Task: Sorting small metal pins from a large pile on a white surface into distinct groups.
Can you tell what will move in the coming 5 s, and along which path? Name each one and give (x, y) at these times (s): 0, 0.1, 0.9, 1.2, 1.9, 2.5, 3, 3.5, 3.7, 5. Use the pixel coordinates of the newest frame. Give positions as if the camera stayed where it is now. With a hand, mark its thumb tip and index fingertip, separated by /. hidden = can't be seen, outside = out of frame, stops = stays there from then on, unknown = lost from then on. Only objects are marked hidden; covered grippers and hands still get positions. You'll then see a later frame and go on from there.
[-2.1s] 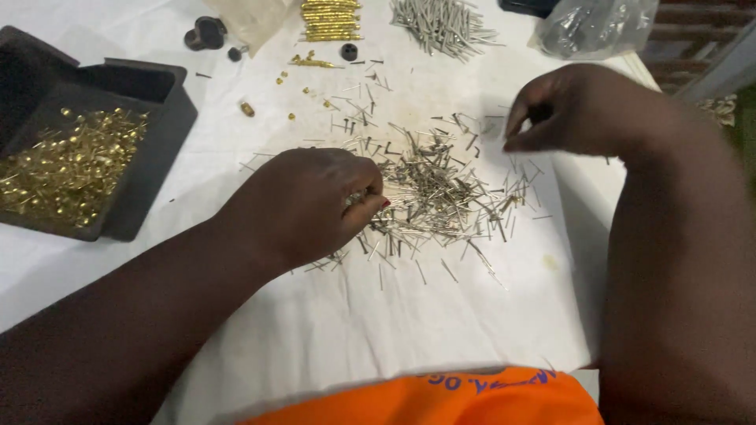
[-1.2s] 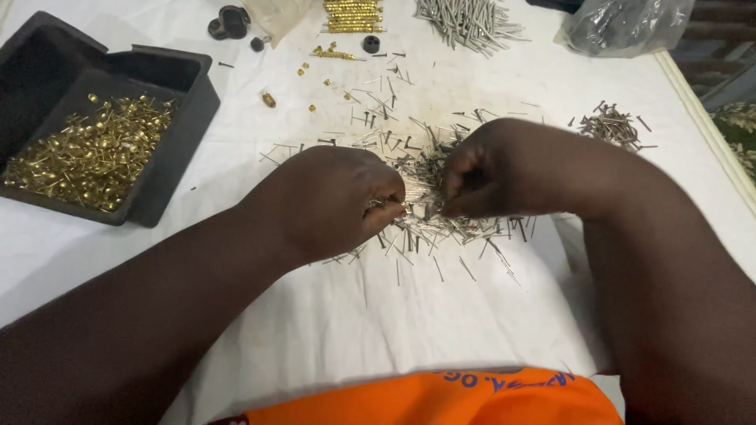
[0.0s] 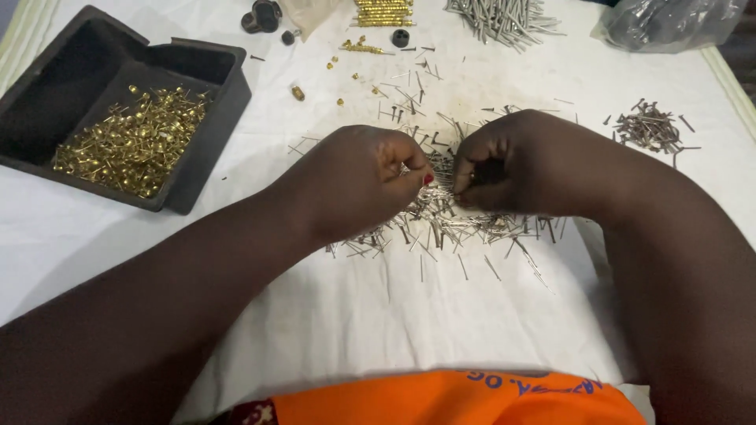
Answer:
left hand: (420, 176)/(421, 191) (423, 168)/(408, 193) (408, 175)/(399, 186) (430, 171)/(415, 187) (443, 172)/(440, 184) (421, 149)/(404, 153) (443, 173)/(416, 193) (433, 187)/(443, 201) (438, 208)/(449, 215) (446, 203)/(451, 217)
right hand: (465, 204)/(460, 201) (463, 209)/(451, 205) (469, 207)/(468, 204) (470, 201)/(466, 199) (479, 184)/(475, 175) (481, 189)/(477, 185) (478, 208)/(470, 202) (478, 187)/(464, 188) (470, 200)/(456, 196) (502, 191)/(501, 191)

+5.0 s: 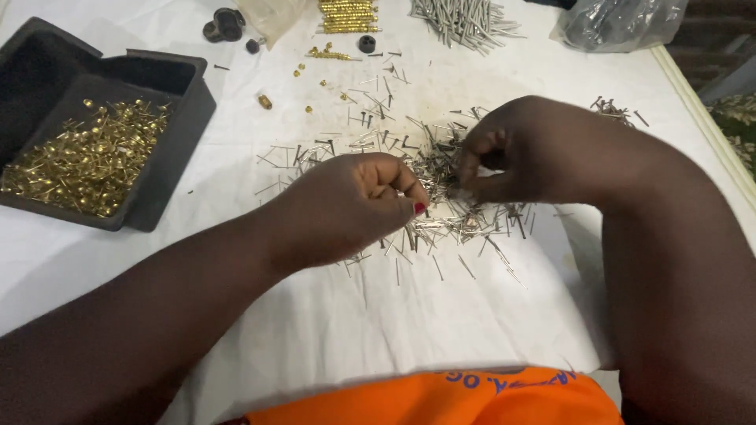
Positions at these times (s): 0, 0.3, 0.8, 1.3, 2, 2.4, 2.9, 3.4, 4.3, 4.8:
small bunch of gold pins: hidden hidden hidden (371, 183) (195, 27) hidden hidden hidden hidden hidden
left hand: (415, 206)/(421, 219) (406, 217)/(407, 210) (402, 192)/(410, 197) (363, 184)/(401, 165) outside (57, 66)/(110, 79) (353, 227)/(358, 176) (309, 158)/(320, 160) (377, 178)/(382, 177) (361, 169)/(362, 173)
right hand: (470, 191)/(469, 191) (485, 212)/(471, 212) (444, 94)/(431, 106) (516, 44)/(392, 83) (431, 170)/(429, 152) (429, 181)/(420, 127) (445, 205)/(417, 180) (430, 180)/(429, 162) (418, 152)/(431, 146) (474, 106)/(473, 91)

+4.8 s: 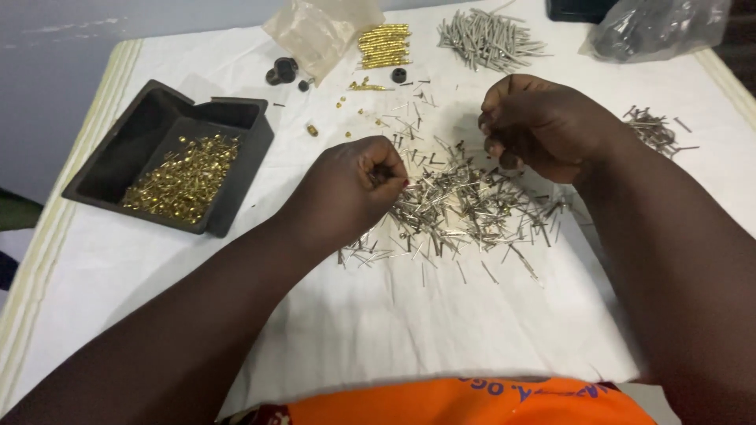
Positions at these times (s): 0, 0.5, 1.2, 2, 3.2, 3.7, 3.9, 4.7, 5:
left hand: (395, 184)/(395, 188) (412, 207)/(417, 210) (412, 198)/(415, 205) (443, 234)/(452, 190) (483, 172)/(477, 175) (472, 136)/(474, 141) (518, 181)/(523, 177) (480, 134)/(486, 138) (487, 152)/(494, 156)
right hand: (498, 126)/(497, 112) (478, 191)/(479, 186) (461, 158)/(464, 150) (475, 159)/(476, 157) (517, 188)/(532, 177) (513, 179)/(523, 174) (521, 142)/(532, 143) (566, 209)/(563, 204) (580, 191)/(582, 187)

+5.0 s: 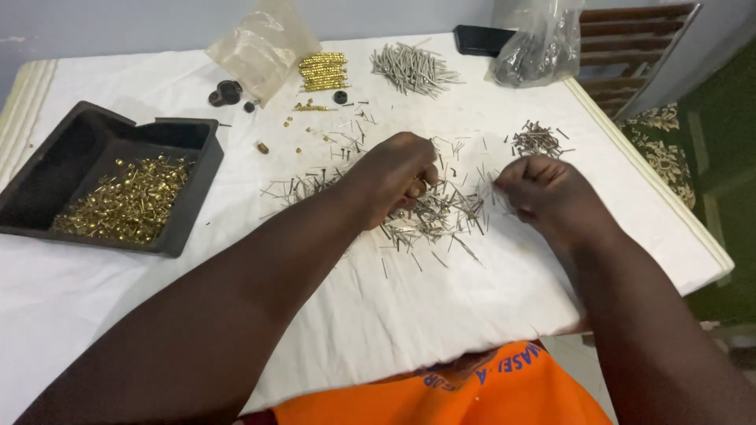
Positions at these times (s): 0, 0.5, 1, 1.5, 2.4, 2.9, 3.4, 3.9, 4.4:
left hand: (424, 159)/(430, 163) (443, 207)/(443, 213) (423, 155)/(427, 159) (427, 165)/(436, 161) (411, 149)/(433, 144) (414, 147)/(429, 142) (403, 140)/(422, 131) (397, 101)/(425, 126) (374, 87)/(418, 111)
right hand: (499, 188)/(500, 185) (500, 188)/(495, 190) (518, 190)/(516, 180) (454, 222)/(449, 216) (438, 197)/(450, 201) (444, 121)/(441, 131) (431, 141)/(437, 147) (404, 167)/(405, 162) (415, 158)/(420, 149)

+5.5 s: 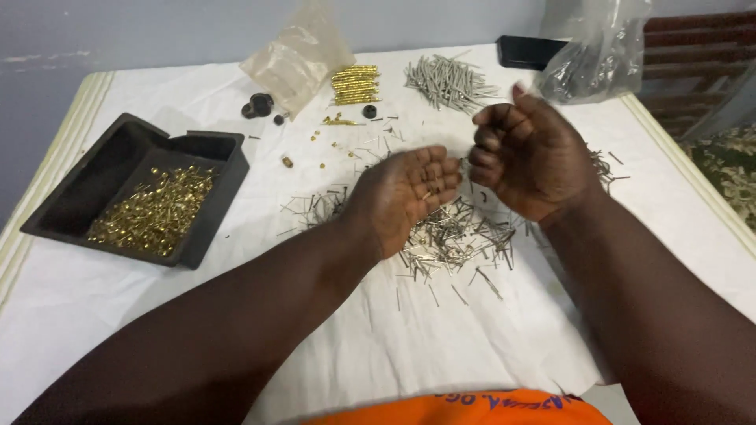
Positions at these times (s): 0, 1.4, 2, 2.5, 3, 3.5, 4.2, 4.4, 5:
small bunch of gold pins: (432, 189) (354, 138) hidden hidden hidden hidden hidden hidden hidden
left hand: (424, 158)/(444, 151) (322, 74)/(365, 92) (205, 107)/(208, 102) (341, 237)/(354, 223) (324, 208)/(332, 205) (304, 192)/(315, 189) (358, 235)/(341, 237) (361, 224)/(383, 222) (353, 211)/(357, 214)
right hand: (518, 89)/(479, 117) (444, 158)/(449, 148) (442, 172)/(442, 156) (410, 229)/(411, 202) (388, 241)/(394, 234) (402, 228)/(413, 233) (423, 201)/(425, 198) (419, 201)/(414, 200) (431, 191)/(427, 193)

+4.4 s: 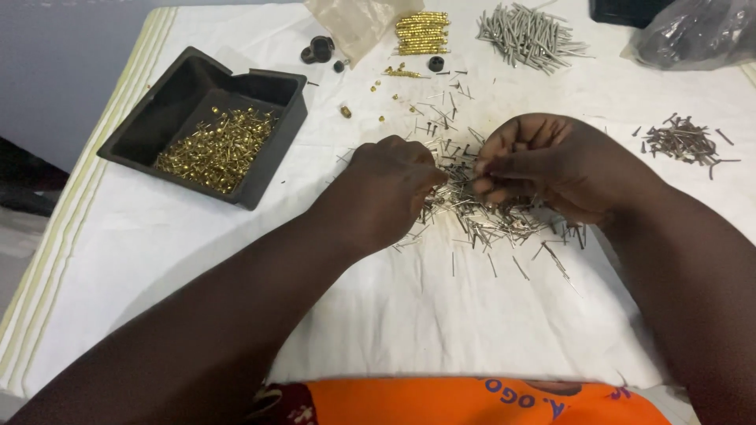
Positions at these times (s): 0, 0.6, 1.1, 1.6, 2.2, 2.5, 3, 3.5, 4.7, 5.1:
small bunch of gold pins: hidden hidden hidden (360, 176) (385, 181) (437, 234) (430, 215) (383, 153) hidden hidden
left hand: (421, 187)/(445, 186) (417, 171)/(422, 174) (419, 225)/(421, 221) (387, 129)/(381, 142) (402, 158)/(396, 165) (442, 227)/(478, 209) (432, 181)/(467, 183) (345, 80)/(405, 118) (423, 195)/(421, 196) (424, 196)/(426, 197)
right hand: (491, 166)/(485, 165) (504, 157)/(501, 158) (443, 204)/(446, 194) (493, 142)/(499, 150) (532, 129)/(525, 128) (543, 107)/(464, 129) (542, 135)/(509, 139) (483, 158)/(486, 147) (464, 197)/(452, 197) (463, 204)/(454, 195)

